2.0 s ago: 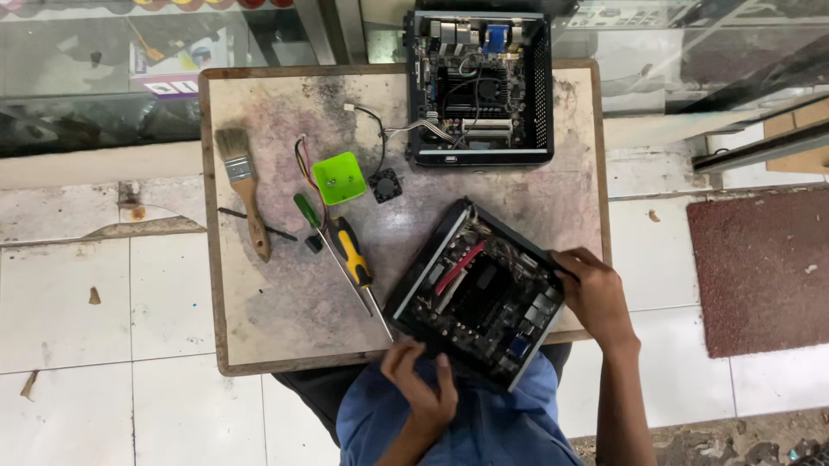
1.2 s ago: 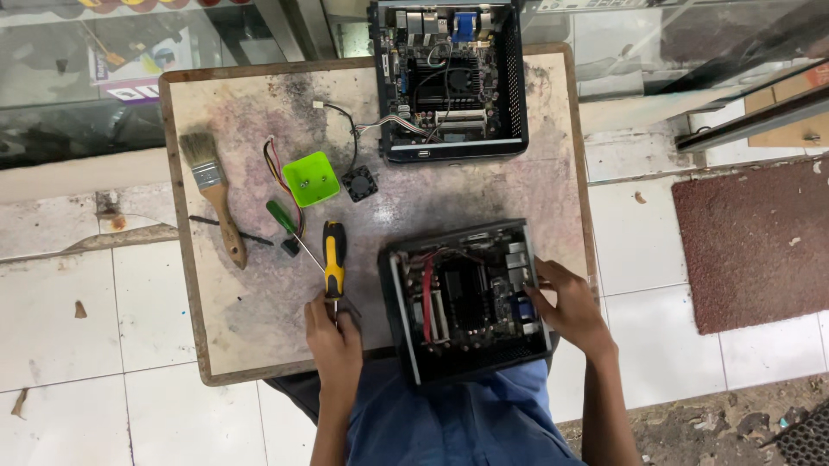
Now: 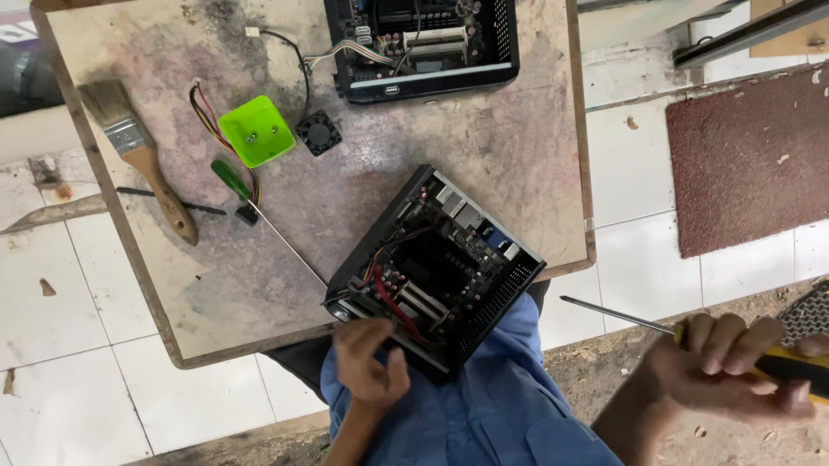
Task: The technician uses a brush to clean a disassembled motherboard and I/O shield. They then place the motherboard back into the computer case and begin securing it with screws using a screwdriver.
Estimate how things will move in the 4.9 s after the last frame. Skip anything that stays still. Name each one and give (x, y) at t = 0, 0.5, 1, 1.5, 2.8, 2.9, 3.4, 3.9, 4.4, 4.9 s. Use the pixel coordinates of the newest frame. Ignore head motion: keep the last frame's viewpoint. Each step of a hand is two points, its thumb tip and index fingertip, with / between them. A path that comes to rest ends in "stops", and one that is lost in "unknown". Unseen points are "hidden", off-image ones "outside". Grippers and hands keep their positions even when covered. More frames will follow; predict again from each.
yellow and black screwdriver: (719, 344) (598, 301) (594, 304) (682, 357) (639, 311) (637, 309) (630, 293) (651, 313) (711, 367) (694, 367)
left hand: (395, 356)/(390, 338) (342, 290)/(341, 277) (340, 291)/(337, 278) (458, 295)/(455, 299) (499, 288)/(501, 291) (503, 287)/(501, 290) (502, 273)/(503, 285) (511, 270)/(510, 282) (418, 254)/(440, 256) (241, 148)/(243, 140)
right hand: (813, 396)/(799, 360) (636, 332)/(624, 295) (649, 338)/(625, 298) (755, 435)/(731, 363) unknown

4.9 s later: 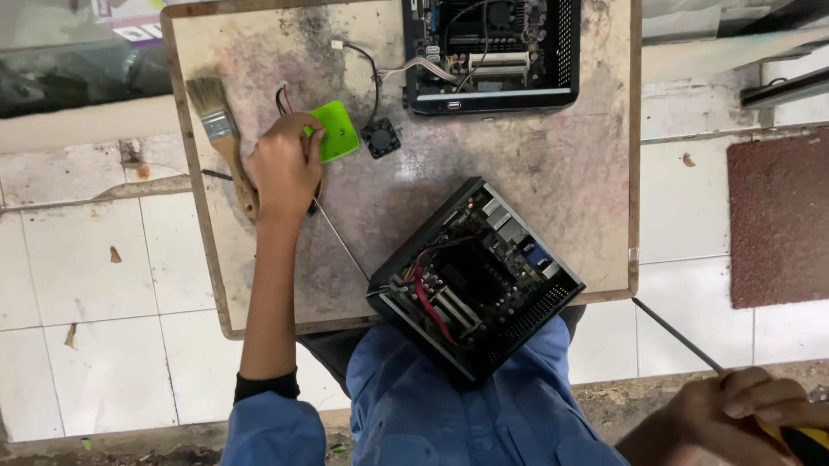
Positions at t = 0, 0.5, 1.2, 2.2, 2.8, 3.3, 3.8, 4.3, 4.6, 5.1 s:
yellow and black screwdriver: (751, 401) (728, 383) (584, 374) (553, 402) (547, 404) (625, 371) (628, 388) (663, 371) (576, 239) (554, 222)
left hand: (315, 144)/(319, 136) (359, 234)/(355, 231) (387, 334)/(375, 326) (360, 325)/(358, 317) (462, 320)/(461, 314) (454, 314)/(453, 309) stops
right hand: outside/(792, 429) outside/(781, 421) (597, 419)/(579, 368) (560, 449)/(541, 392) (533, 414)/(536, 399) (661, 423)/(626, 371) (633, 452)/(634, 385) outside/(672, 376) (634, 300)/(570, 238) (609, 279)/(550, 220)

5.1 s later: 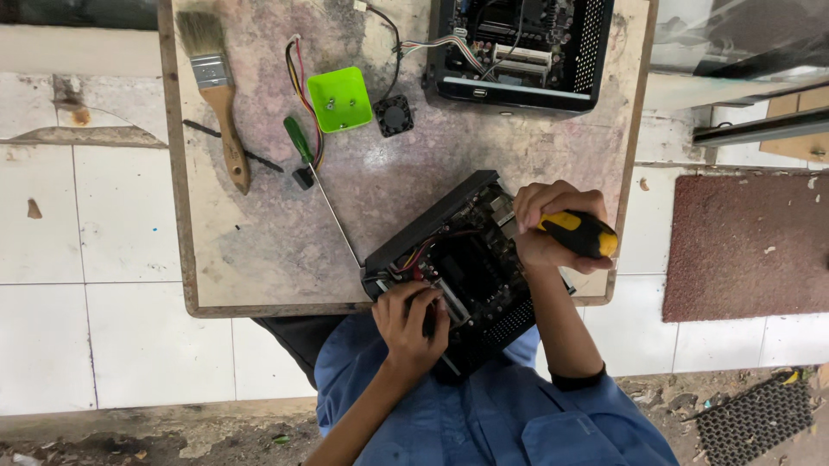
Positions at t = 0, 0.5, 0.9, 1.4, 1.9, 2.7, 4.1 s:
yellow and black screwdriver: (561, 223) (565, 214) (567, 218) (552, 191) (549, 178) (537, 187) (520, 192)
left hand: (439, 305)/(444, 301) (439, 304)/(444, 300) (438, 305)/(444, 302) (439, 303)/(443, 300) (440, 304)/(444, 299) (521, 206)/(524, 182) (534, 198)/(536, 182)
right hand: (611, 284)/(555, 220) (619, 268)/(558, 210) (625, 276)/(564, 218) (623, 213)/(576, 186) (586, 206)/(557, 156) (618, 158)/(556, 156) (511, 201)/(530, 175)

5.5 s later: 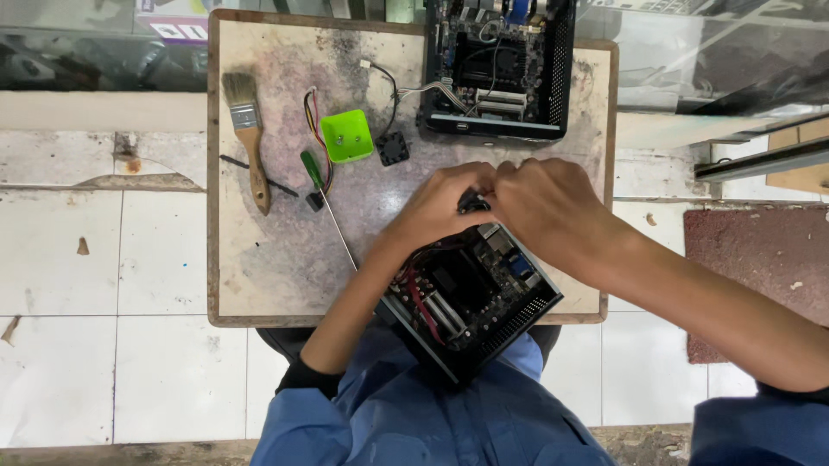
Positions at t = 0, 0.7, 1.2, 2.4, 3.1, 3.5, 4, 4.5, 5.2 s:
yellow and black screwdriver: (494, 194) (491, 196) hidden hidden (508, 189) (585, 221) (495, 206) (500, 212) (500, 212)
left hand: (508, 218)/(501, 205) (494, 213)/(496, 202) (492, 206)/(494, 207) (483, 215)/(479, 215) (470, 208)/(476, 186) (476, 291)/(473, 303) (432, 325)/(439, 326) stops
right hand: (510, 211)/(519, 201) (499, 211)/(497, 190) (496, 204)/(488, 195) (488, 214)/(479, 195) (522, 212)/(511, 191) (628, 205)/(636, 184) (508, 228)/(516, 216) (480, 214)/(478, 227) (482, 217)/(478, 221)

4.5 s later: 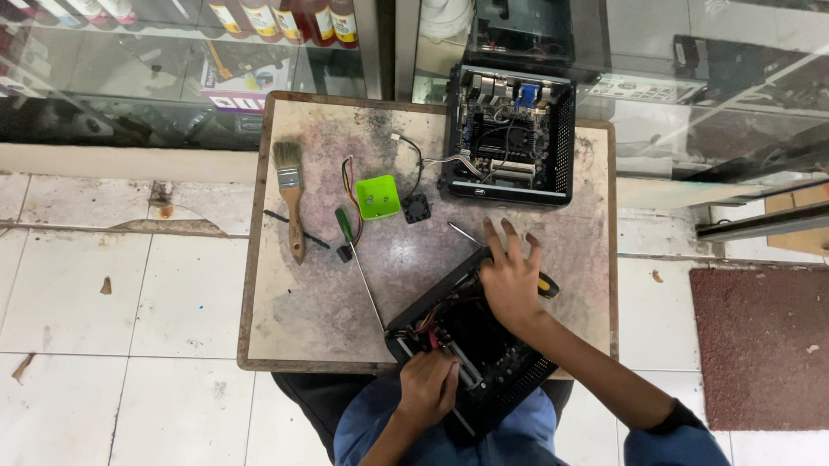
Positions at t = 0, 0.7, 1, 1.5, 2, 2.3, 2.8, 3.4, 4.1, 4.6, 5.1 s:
yellow and black screwdriver: (514, 268) (514, 268) (514, 268) (514, 268) (514, 268) (514, 268) (516, 267) (600, 292) (523, 282) stops
right hand: (497, 267)/(496, 280) (498, 270)/(494, 274) (492, 263)/(484, 244) (488, 261)/(483, 266) (480, 268)/(483, 273) (505, 265)/(501, 255) (531, 292)/(522, 275) (622, 310)/(627, 296) (523, 295)/(526, 290) (538, 292)/(544, 297) (529, 293)/(530, 290)

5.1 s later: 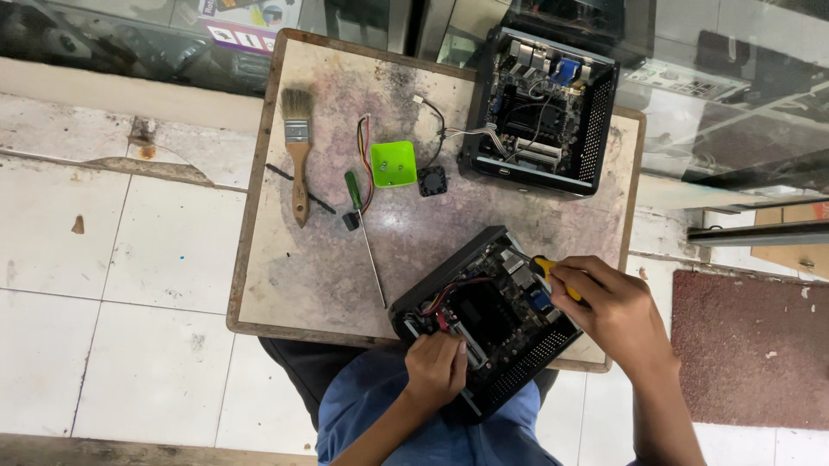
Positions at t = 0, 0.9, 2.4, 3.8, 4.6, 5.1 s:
open black computer case with motherboard and red cable: (487, 322) (484, 324) (494, 316) (487, 285) (500, 283) (502, 283)
yellow and black screwdriver: (552, 272) (607, 324) (556, 264) (563, 268) (530, 320) (585, 329)
left hand: (462, 349)/(464, 356) (516, 290)/(503, 242) (442, 374)/(451, 321) (466, 351)/(442, 317) (460, 317)/(461, 296) (452, 285)/(463, 249)
right hand: (555, 286)/(557, 283) (625, 362)/(632, 353) (586, 288)/(574, 286) (541, 289)/(554, 291) (529, 352)/(538, 320) (580, 363)/(595, 334)

